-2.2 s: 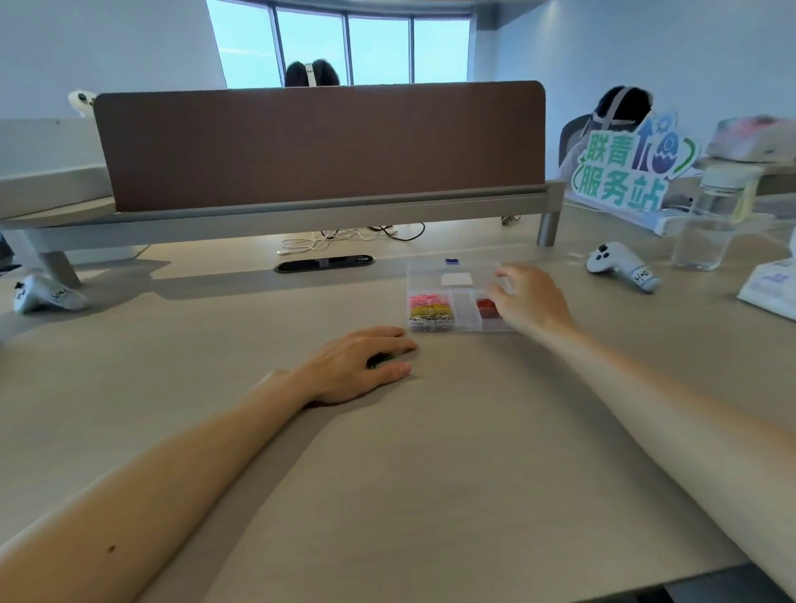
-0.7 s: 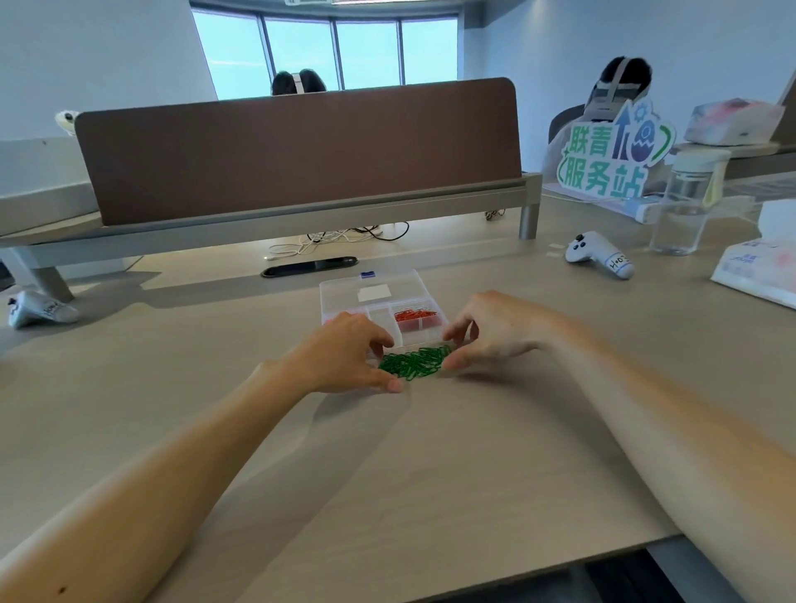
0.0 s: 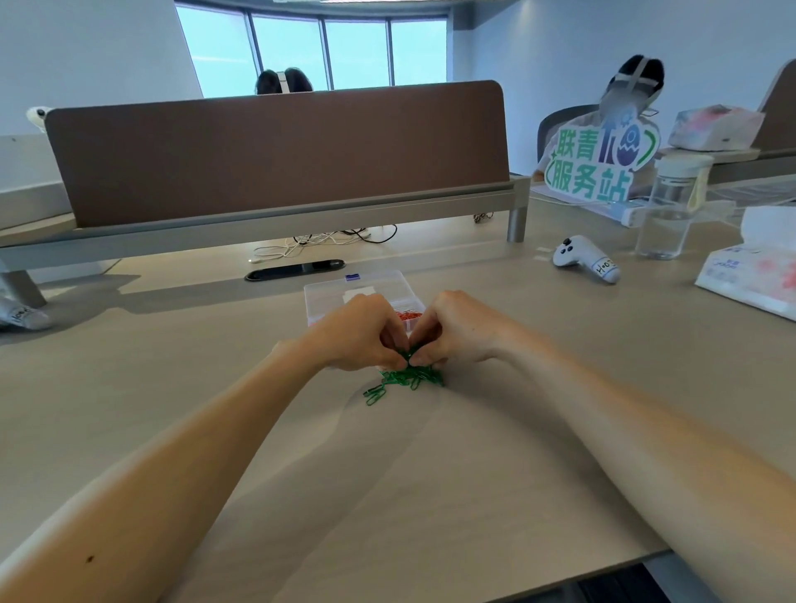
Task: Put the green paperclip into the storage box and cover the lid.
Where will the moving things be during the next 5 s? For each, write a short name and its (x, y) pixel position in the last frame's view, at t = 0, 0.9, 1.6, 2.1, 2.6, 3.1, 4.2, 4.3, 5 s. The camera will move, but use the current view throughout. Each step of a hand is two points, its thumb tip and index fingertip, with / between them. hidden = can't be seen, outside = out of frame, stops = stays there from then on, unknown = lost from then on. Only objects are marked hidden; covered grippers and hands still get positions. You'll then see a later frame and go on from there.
bunch of green paperclips: (408, 369) (409, 322) (405, 377) (402, 371) (408, 373) (409, 366) (405, 365) (402, 363) (410, 375)
left hand: (406, 363)/(412, 355) (406, 330)/(410, 319) (392, 352)/(398, 332) (401, 389)/(404, 359) (407, 375)/(404, 371) (405, 316)/(401, 312) (395, 397)/(391, 347) (399, 389)/(397, 349) (400, 373)/(400, 370)
right hand: (413, 362)/(403, 353) (413, 327)/(408, 318) (425, 323)/(424, 319) (411, 376)/(409, 352) (417, 372)/(412, 364) (414, 312)/(409, 305) (415, 380)/(414, 352) (412, 376)/(408, 349) (415, 369)/(415, 363)

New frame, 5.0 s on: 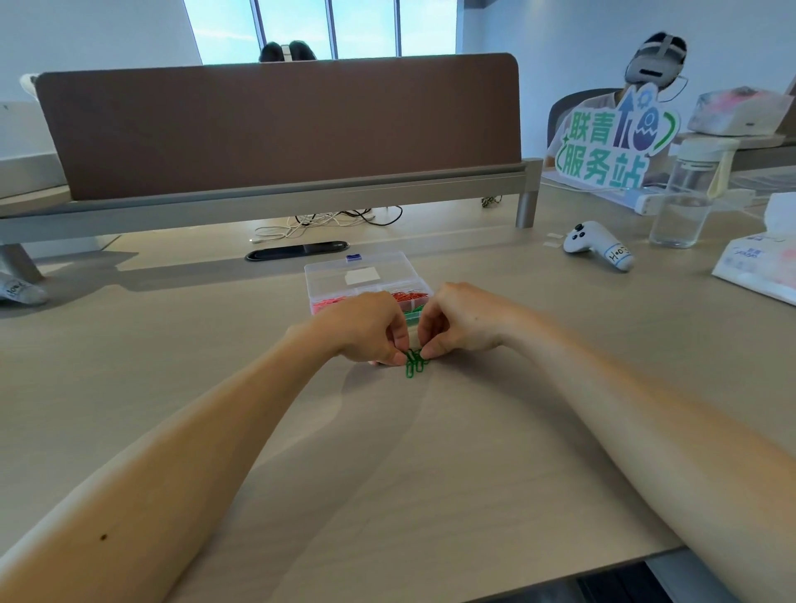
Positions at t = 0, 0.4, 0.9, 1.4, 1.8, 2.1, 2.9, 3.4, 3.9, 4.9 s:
bunch of green paperclips: (414, 359) (413, 316) (415, 315) (411, 351) (413, 351) (420, 346) (427, 345) (433, 298) (419, 313) (419, 313)
left hand: (404, 357)/(404, 354) (396, 313)/(396, 312) (418, 298)/(410, 296) (408, 370)/(395, 344) (403, 357)/(402, 353) (410, 349)/(416, 337) (415, 354)/(417, 348) (420, 302)/(421, 303) (417, 297)/(414, 295) (326, 297)/(302, 272)
right hand: (420, 353)/(420, 347) (429, 316)/(434, 312) (426, 301)/(426, 296) (425, 361)/(422, 348) (420, 351)/(417, 343) (436, 357)/(439, 347) (437, 343)/(443, 340) (434, 301)/(429, 298) (422, 348)/(426, 345) (425, 321)/(430, 319)

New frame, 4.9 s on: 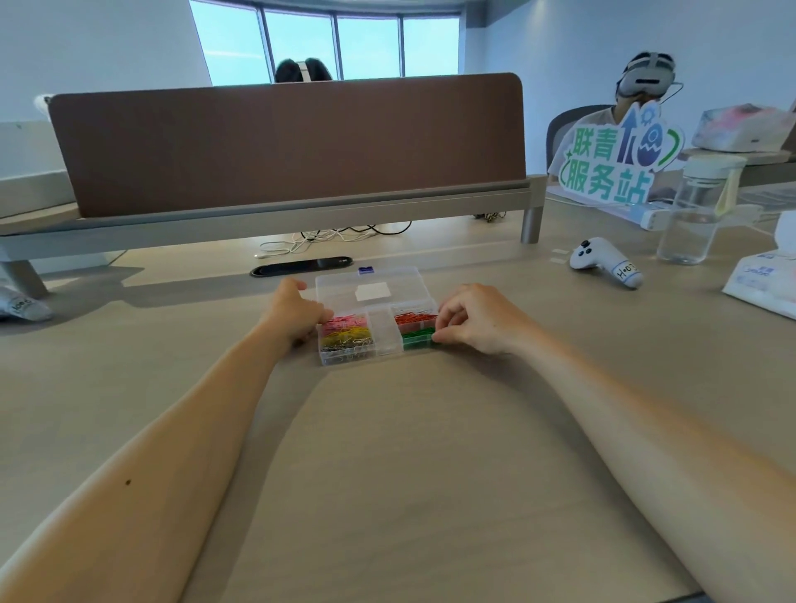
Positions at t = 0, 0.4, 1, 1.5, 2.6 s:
clear plastic storage box with hinged lid: (376, 323) (381, 324) (386, 320) (387, 320) (395, 339)
left hand: (331, 315)/(307, 289) (378, 330)/(334, 272) (359, 293)/(322, 275) (323, 251)/(350, 294) (407, 351)/(399, 318)
right hand: (431, 340)/(437, 339) (434, 342)/(442, 341) (439, 340)/(448, 341) (439, 342)/(448, 341) (427, 348)/(418, 309)

